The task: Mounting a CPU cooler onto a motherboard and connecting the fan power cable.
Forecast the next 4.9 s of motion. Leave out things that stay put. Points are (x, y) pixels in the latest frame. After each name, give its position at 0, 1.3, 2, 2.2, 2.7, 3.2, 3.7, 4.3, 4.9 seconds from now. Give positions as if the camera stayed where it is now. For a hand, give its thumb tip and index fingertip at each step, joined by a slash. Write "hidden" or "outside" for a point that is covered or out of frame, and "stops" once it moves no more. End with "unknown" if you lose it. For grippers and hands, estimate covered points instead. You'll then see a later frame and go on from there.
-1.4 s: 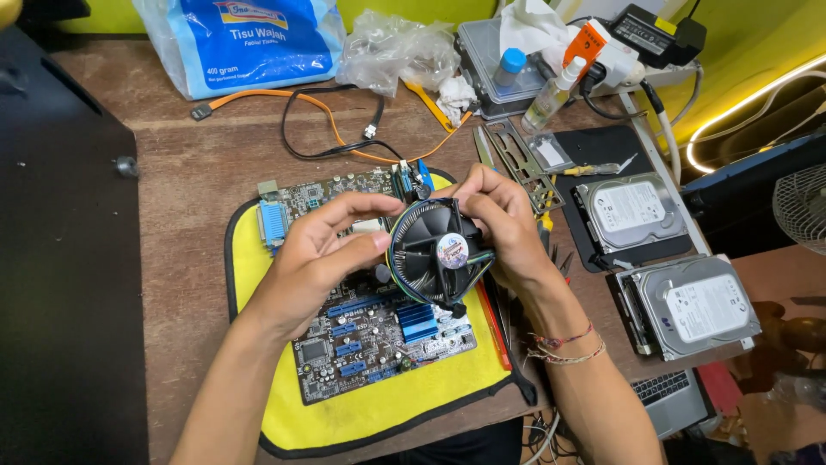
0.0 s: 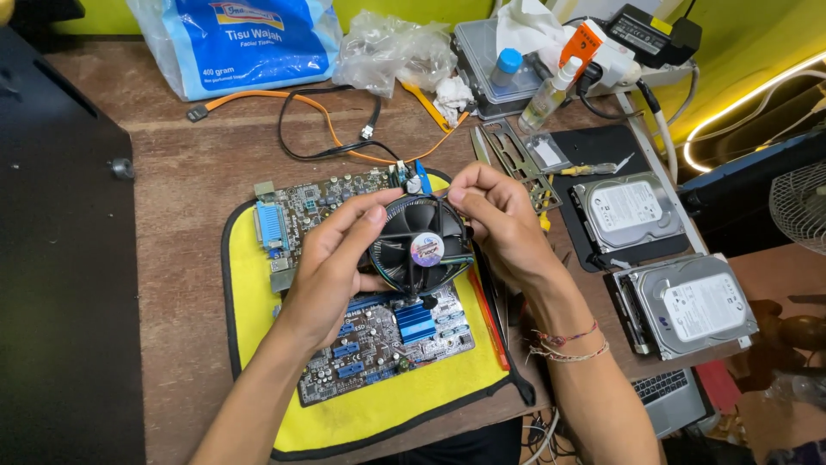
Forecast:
CPU cooler with black fan and round finned heatsink: (421, 245) (428, 272) (422, 277) (418, 275) (427, 274) (428, 275) (411, 312) (411, 318) (418, 312)
left hand: (382, 213)/(405, 194) (388, 239)/(391, 255) (381, 245)/(383, 259) (375, 243)/(379, 257) (390, 249)/(391, 246) (395, 234)/(402, 237) (397, 251)/(411, 255) (403, 274)/(393, 274) (389, 284)/(391, 266)
right hand: (452, 193)/(454, 201) (436, 212)/(425, 206) (427, 222)/(416, 214) (414, 247)/(409, 212) (426, 247)/(412, 206) (433, 223)/(415, 209) (433, 254)/(416, 240) (421, 259)/(405, 249) (407, 306)/(408, 249)

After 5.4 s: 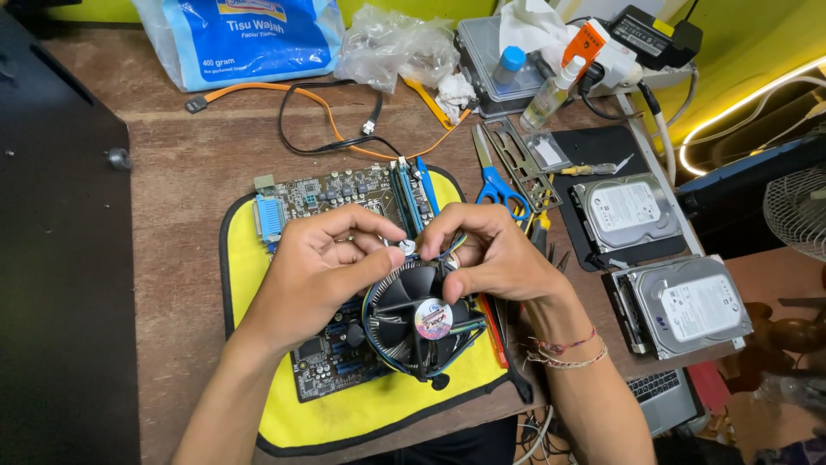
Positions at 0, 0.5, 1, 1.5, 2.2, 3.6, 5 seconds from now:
CPU cooler with black fan and round finned heatsink: (418, 318) (419, 315) (423, 291) (418, 276) (403, 314) (413, 315) (429, 300)
left hand: (396, 256)/(402, 235) (411, 270)/(404, 237) (402, 267)/(409, 239) (406, 251)/(408, 221) (417, 279)/(419, 245) (405, 272)/(424, 252) (392, 281)/(414, 236)
right hand: (443, 293)/(428, 249) (432, 314)/(417, 235) (426, 266)/(422, 246) (422, 272)/(424, 240) (446, 276)/(446, 254) (431, 259)/(432, 254) (411, 243)/(403, 243)

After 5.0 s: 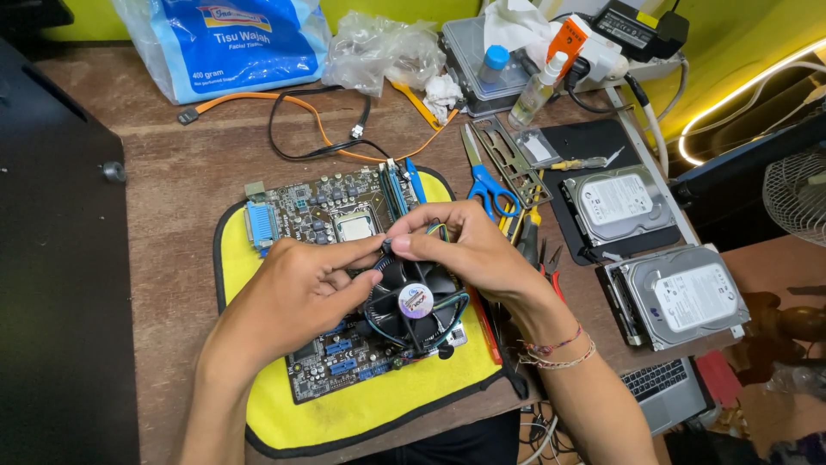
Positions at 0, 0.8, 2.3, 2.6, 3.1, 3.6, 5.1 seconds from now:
CPU cooler with black fan and round finned heatsink: (413, 300) (415, 285) (427, 282) stops
left hand: (375, 282)/(396, 237) (369, 251)/(381, 250) (378, 298)/(401, 240) (387, 307)/(400, 241) (381, 264)/(392, 237) (376, 254)/(399, 248) (378, 273)/(403, 237)
right hand: (392, 244)/(386, 244) (412, 225)/(396, 219) (424, 218)/(405, 219) stops

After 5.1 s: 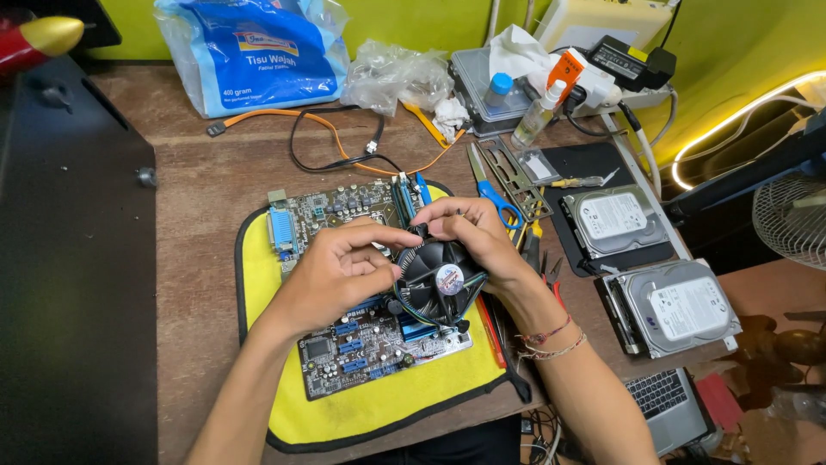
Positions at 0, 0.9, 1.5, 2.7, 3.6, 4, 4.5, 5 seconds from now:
CPU cooler with black fan and round finned heatsink: (439, 279) (438, 280) (437, 280) (414, 281) (411, 264) (391, 272) (399, 279) (402, 273)
left hand: (394, 271)/(417, 240) (408, 302)/(417, 245) (406, 256)/(417, 242) (391, 238)/(400, 232) (385, 243)/(398, 211) (383, 218)/(381, 200) (391, 222)/(395, 190) (383, 227)/(380, 209)
right hand: (437, 224)/(421, 224) (436, 223)/(419, 223) (432, 224)/(417, 224) (433, 226)/(417, 219) (438, 225)/(429, 218) (428, 238)/(420, 224) (427, 238)/(405, 234) (432, 230)/(412, 226)

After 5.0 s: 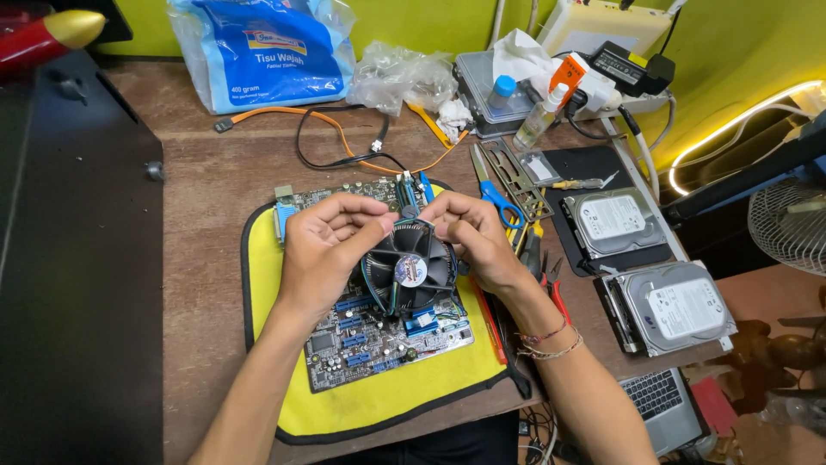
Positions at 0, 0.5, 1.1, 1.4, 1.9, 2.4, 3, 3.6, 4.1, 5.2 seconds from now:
CPU cooler with black fan and round finned heatsink: (408, 267) (414, 275) (417, 278) (415, 274) (400, 241) (403, 242) (407, 229) (295, 256) (227, 323) (240, 334)
left hand: (391, 222)/(387, 204) (395, 232)/(394, 214) (397, 234)/(391, 216) (391, 228)/(386, 214) (366, 201)/(351, 191) (367, 202)/(360, 188) (389, 211)/(397, 211) (310, 290)/(293, 279) (227, 354)/(237, 348) (395, 350)/(404, 326)
right hand: (438, 226)/(417, 223) (433, 227)/(415, 226) (436, 232)/(418, 234) (438, 231)/(417, 229) (452, 219)/(414, 202) (454, 224)/(420, 206) (455, 214)/(424, 188) (366, 283)/(358, 204) (298, 364)/(261, 327) (425, 325)/(419, 312)

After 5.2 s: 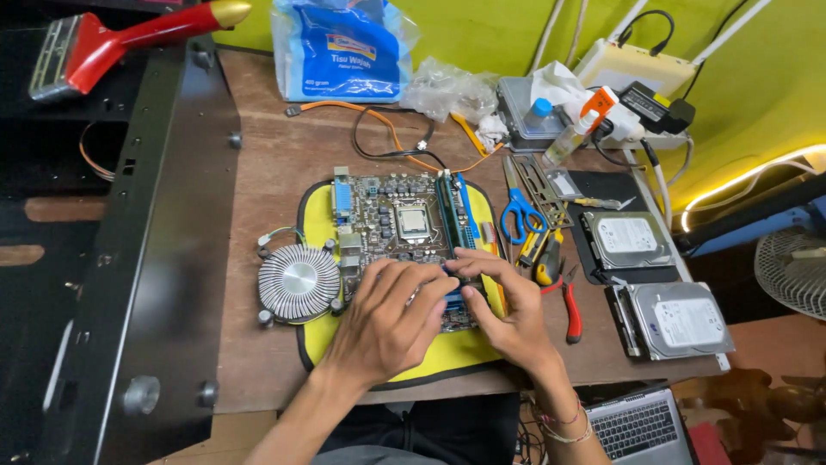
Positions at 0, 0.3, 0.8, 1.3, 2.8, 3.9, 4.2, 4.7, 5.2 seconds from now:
CPU cooler with black fan and round finned heatsink: (299, 282) (299, 282) (299, 282) (299, 282) (299, 282) (299, 282) (315, 280) (376, 297) (484, 257)
left hand: (439, 303)/(452, 280) (466, 258)/(464, 261) (468, 278)/(442, 294) (461, 279)/(447, 290) (532, 265)/(531, 263) (425, 275)/(465, 246) (352, 317)/(322, 221) (397, 347)/(408, 236) (475, 261)/(456, 191)
right hand: (465, 287)/(461, 275) (482, 282)/(483, 271) (479, 280)/(476, 282) (481, 283)/(479, 287) (580, 285)/(571, 301) (491, 292)/(490, 278) (467, 293)/(468, 277) (451, 304)/(444, 271) (504, 275)/(526, 231)

